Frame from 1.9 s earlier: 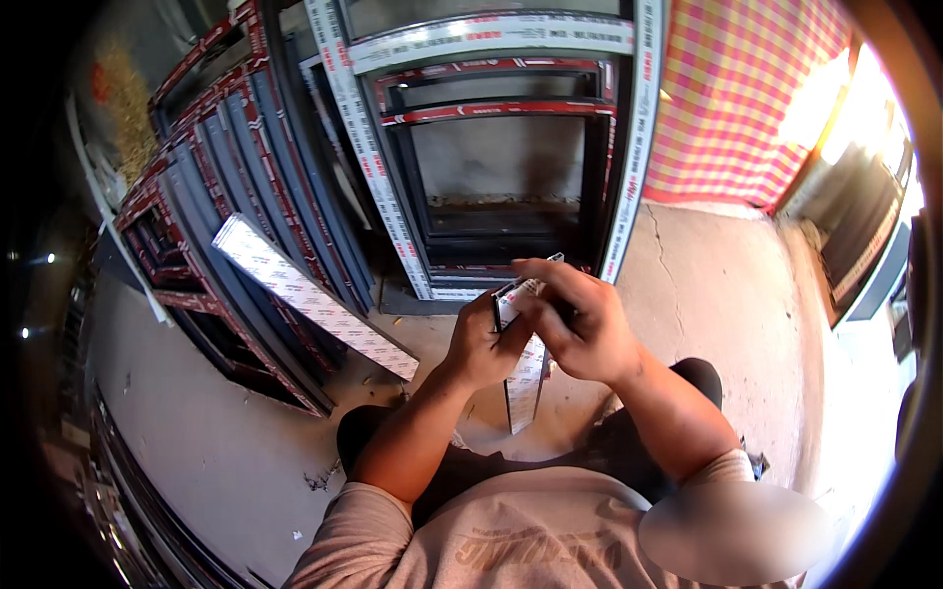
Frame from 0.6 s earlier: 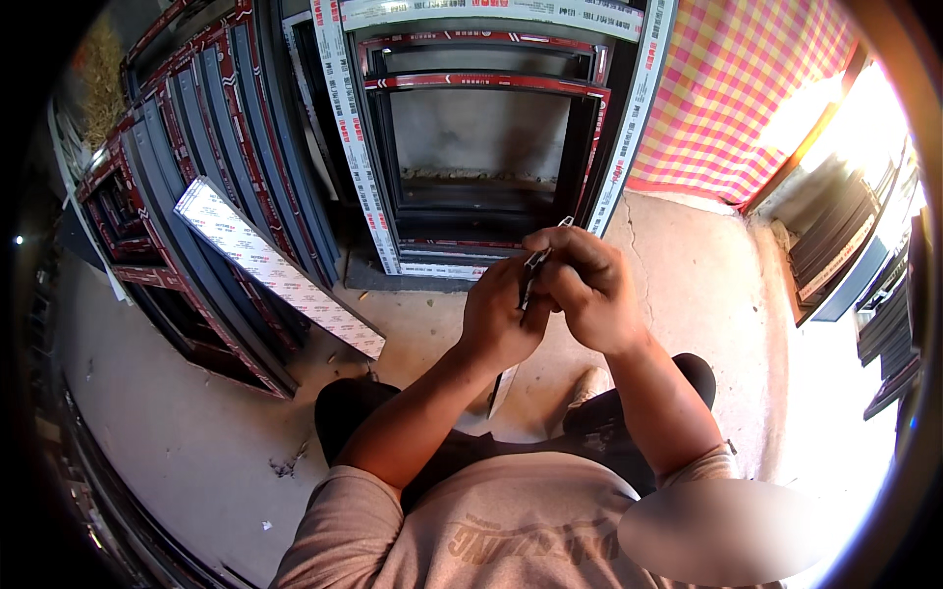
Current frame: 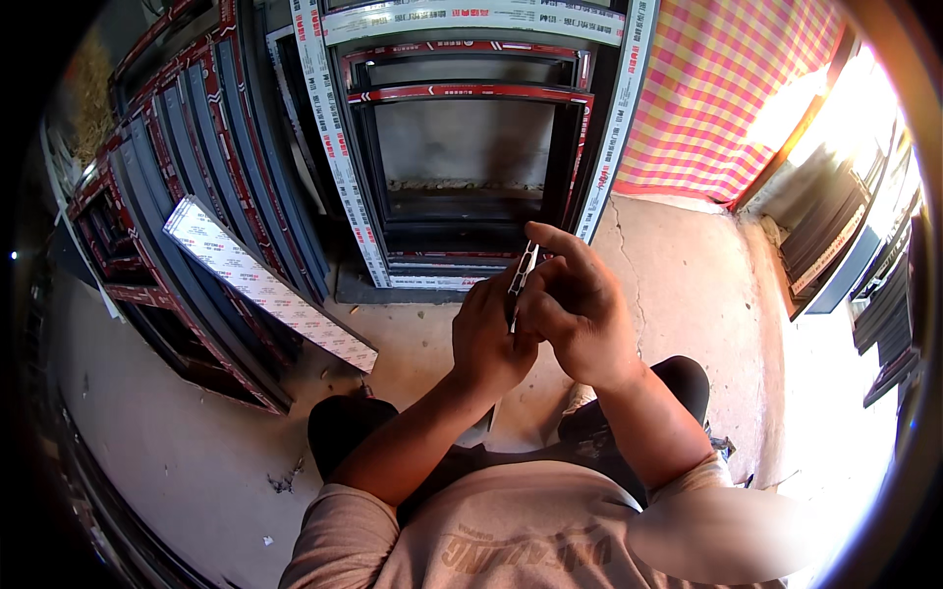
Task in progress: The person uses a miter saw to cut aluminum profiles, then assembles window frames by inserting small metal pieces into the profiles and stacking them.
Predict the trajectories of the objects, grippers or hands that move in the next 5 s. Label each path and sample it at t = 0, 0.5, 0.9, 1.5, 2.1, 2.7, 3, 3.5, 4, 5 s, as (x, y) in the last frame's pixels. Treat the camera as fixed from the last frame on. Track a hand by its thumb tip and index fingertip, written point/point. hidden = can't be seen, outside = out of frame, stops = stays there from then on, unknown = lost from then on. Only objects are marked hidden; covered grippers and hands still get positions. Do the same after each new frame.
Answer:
gray aluminum slat: (517, 299) (522, 302) (530, 305) (518, 306) (498, 277) (216, 343) (179, 341) (267, 242) (453, 250) (498, 313)
protective film strip: hidden hidden (555, 279) (564, 359) (552, 341) (573, 305) (733, 374) (749, 431) hidden hidden
left hand: (538, 307)/(526, 272) (535, 346)/(519, 261) (538, 347)/(528, 272) (535, 344)/(534, 286) (518, 339)/(513, 286) (108, 377)/(101, 273) (100, 383)/(90, 308) (279, 332)/(315, 237) (472, 295)/(475, 294) (498, 337)/(501, 330)
right hand: (531, 297)/(533, 229) (549, 289)/(546, 269) (553, 289)/(533, 299) (614, 333)/(621, 335) (570, 325)/(567, 300) (704, 303)/(705, 306) (758, 417)/(765, 419) (772, 428)/(768, 430) (736, 309)/(735, 310) (488, 278)/(480, 258)

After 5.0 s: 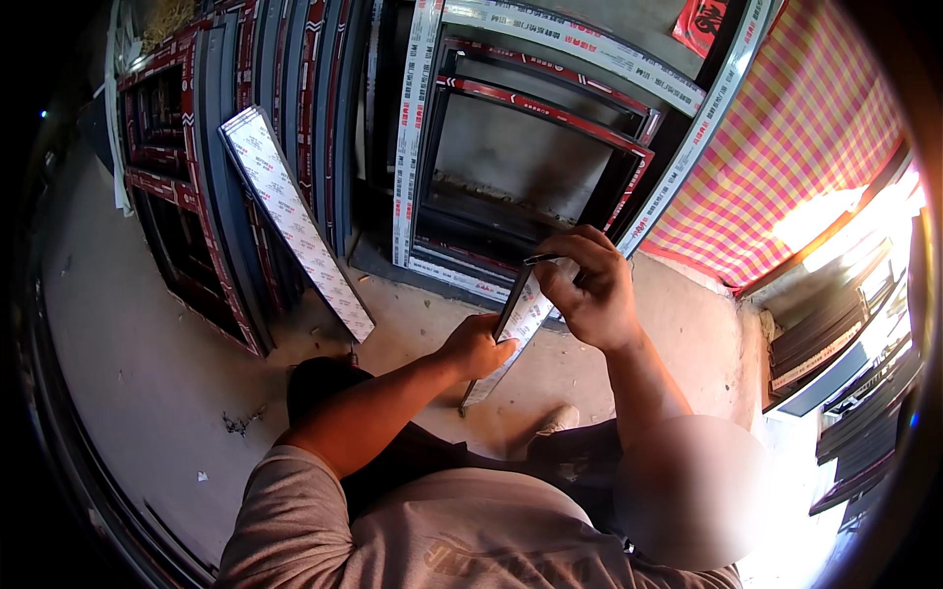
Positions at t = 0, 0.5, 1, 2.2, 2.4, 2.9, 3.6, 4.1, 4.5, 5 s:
gray aluminum slat: (519, 317) (525, 318) (517, 320) (502, 302) (504, 297) (436, 248) (383, 281) (331, 188) (405, 189) (414, 187)
protective film strip: hidden hidden hidden (561, 336) (553, 346) (503, 325) (621, 384) (689, 519) (662, 512) hidden
left hand: (513, 339)/(516, 333) (522, 349)/(527, 329) (528, 359)/(549, 307) (507, 353)/(515, 305) (517, 343)/(523, 291) (475, 315)/(501, 228) (173, 200)/(232, 132) (291, 144)/(285, 133) (399, 164)/(395, 162) (411, 161)/(412, 162)
right hand: (546, 273)/(544, 254) (570, 279)/(548, 266) (538, 304)/(545, 302) (633, 301)/(622, 298) (591, 317)/(583, 307) (521, 351)/(536, 324) (723, 408)/(722, 408) (709, 505)/(702, 505) (691, 509)/(690, 513) (668, 510)/(660, 514)

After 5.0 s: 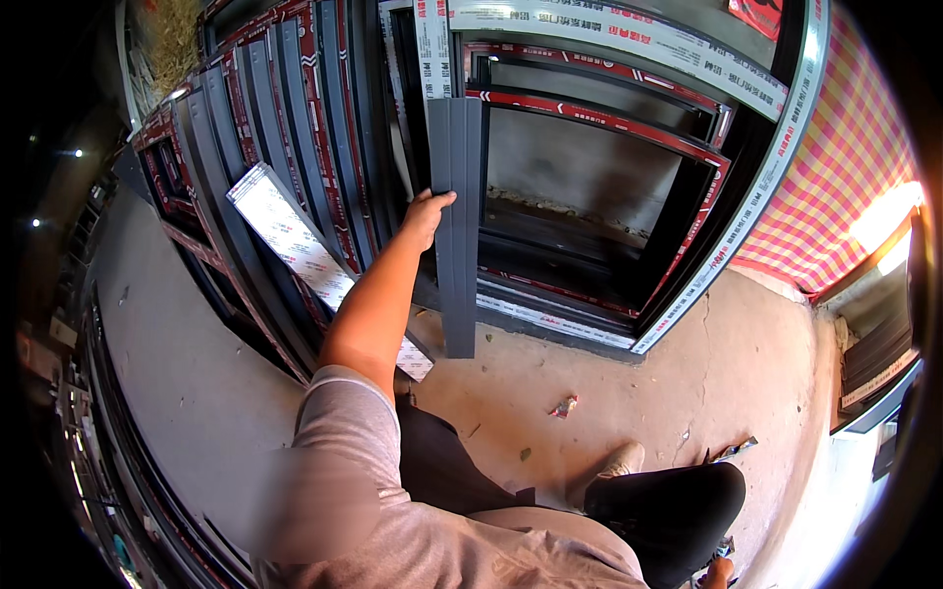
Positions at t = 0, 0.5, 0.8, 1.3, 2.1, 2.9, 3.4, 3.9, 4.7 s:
gray aluminum slat: (317, 265) (317, 265) (317, 265) (325, 283) (413, 323) (565, 399) (572, 392) (572, 386) (575, 371)
left hand: (452, 192)/(454, 192) (446, 187)/(449, 188) (441, 186)/(434, 181) (290, 199)/(257, 172) (406, 335)/(418, 285) (588, 436)/(625, 391) (589, 436)/(627, 367) (597, 452)/(616, 377) (581, 424)/(608, 344)
right hand: (719, 549)/(711, 551) (719, 525)/(713, 529) (713, 517)/(707, 522) (712, 486)/(708, 494) (781, 420)/(775, 430) (623, 428)/(613, 407) (616, 434)/(605, 412) (616, 418)/(595, 407) (622, 399)/(650, 342)

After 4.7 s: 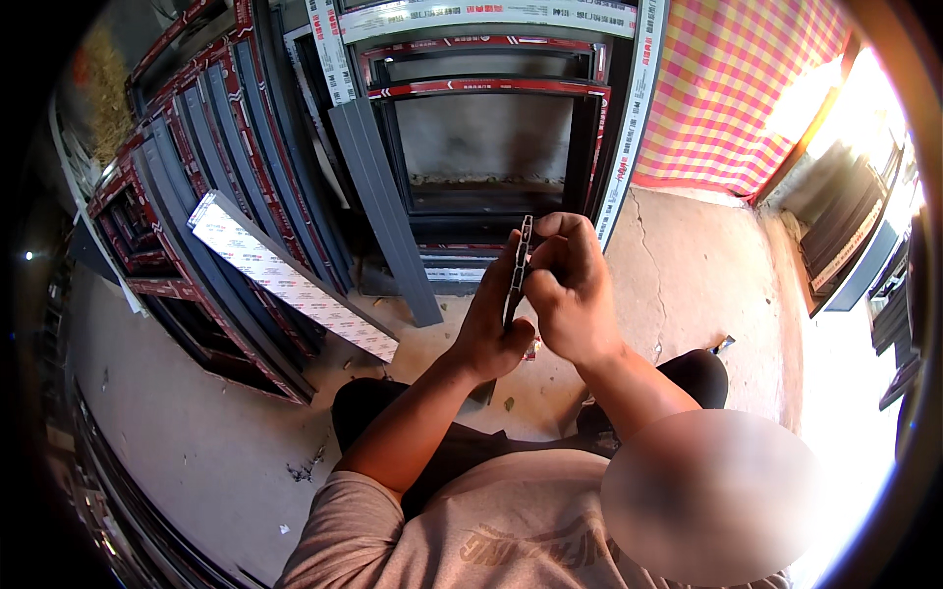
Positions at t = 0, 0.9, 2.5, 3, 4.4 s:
gray aluminum slat: (513, 292) (492, 292) (347, 216) (489, 282) (505, 311)
protective film strip: hidden (560, 305) (763, 424) hidden (743, 405)
left hand: (521, 321)/(519, 245) (503, 331)/(501, 302) (358, 253)/(349, 236) (496, 313)/(502, 302) (512, 333)/(521, 307)
right hand: (537, 275)/(542, 222) (629, 248)/(614, 242) (730, 465)/(732, 466) (733, 329)/(730, 331) (500, 270)/(489, 250)

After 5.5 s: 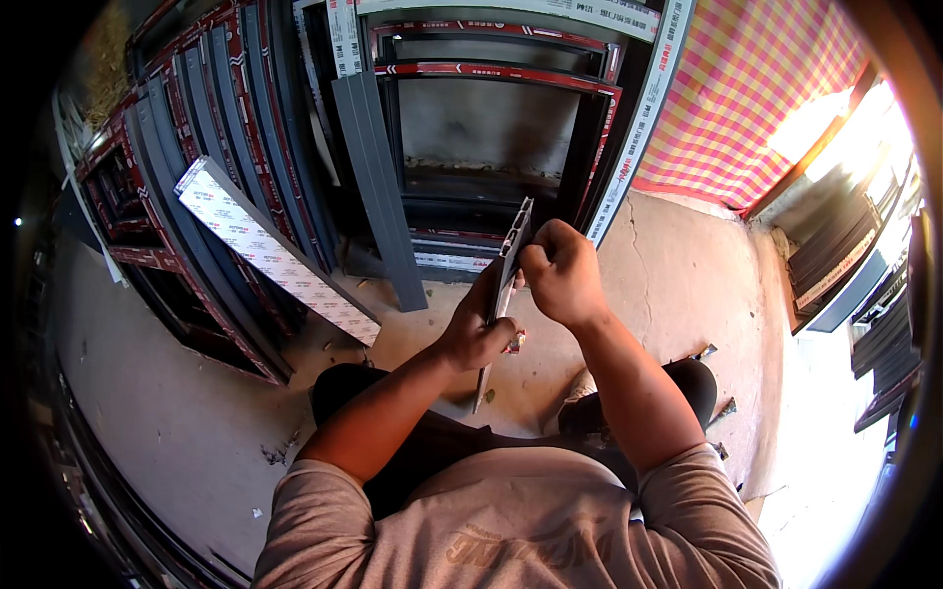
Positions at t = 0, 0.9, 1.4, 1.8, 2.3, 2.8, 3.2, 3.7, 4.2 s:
gray aluminum slat: (501, 287) (484, 265) (345, 332) (298, 264) (343, 210) (380, 199) (375, 192) (383, 198) (383, 198)
protective film strip: (520, 258) (522, 328) (495, 306) (780, 388) (713, 482) (725, 498) hidden hidden hidden
left hand: (510, 320)/(513, 267) (504, 311)/(500, 271) (293, 355)/(285, 186) (98, 323)/(101, 254) (323, 199)/(317, 193) (372, 184)/(374, 180) (371, 176)/(343, 170) (314, 173)/(284, 155) (228, 197)/(196, 172)
right hand: (532, 250)/(539, 258) (534, 305)/(536, 273) (557, 304)/(558, 297) (775, 380)/(782, 381) (722, 485)/(727, 487) (709, 497)/(705, 500) (700, 474)/(693, 478) (693, 447)/(688, 452) (690, 434)/(687, 440)

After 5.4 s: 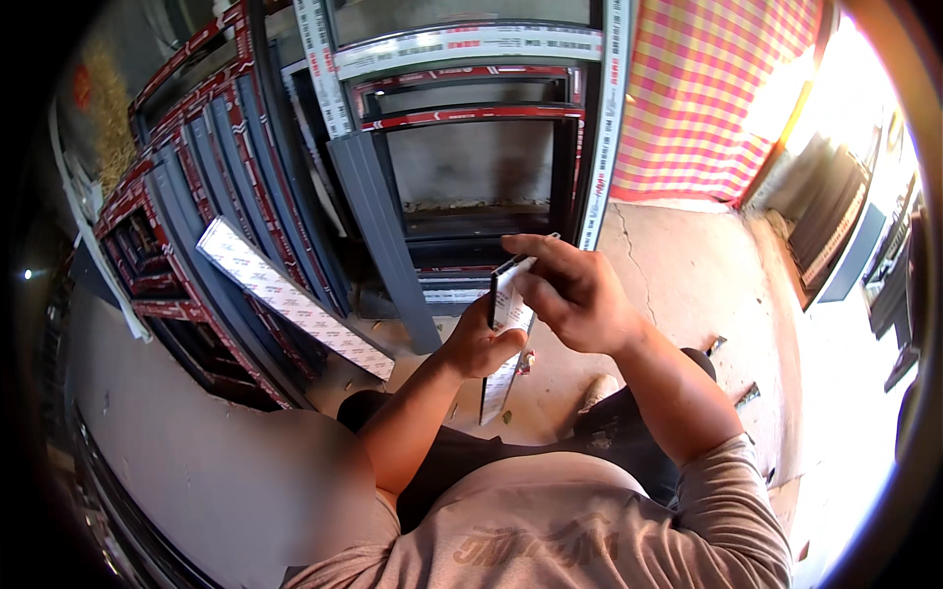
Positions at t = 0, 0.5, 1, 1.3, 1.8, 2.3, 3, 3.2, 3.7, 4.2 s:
gray aluminum slat: (505, 324) (515, 328) (511, 321) (511, 320) (507, 315) (482, 311) (444, 246) (350, 281) (267, 331) (370, 264)
protective film strip: hidden hidden hidden hidden hidden (553, 358) (506, 323) (507, 314) (764, 354) (734, 448)
left hand: (518, 336)/(530, 290) (530, 341)/(536, 302) (532, 336)/(533, 293) (530, 335)/(528, 291) (531, 341)/(512, 270) (493, 328)/(488, 280) (488, 317)/(478, 256) (358, 314)/(353, 217) (143, 340)/(164, 264) (374, 289)/(393, 252)
right hand: (531, 283)/(517, 241) (524, 293)/(523, 274) (524, 279)/(513, 266) (525, 282)/(508, 261) (523, 284)/(522, 244) (600, 330)/(611, 331) (526, 334)/(531, 335) (591, 306)/(592, 305) (771, 419)/(771, 422) (731, 467)/(729, 472)

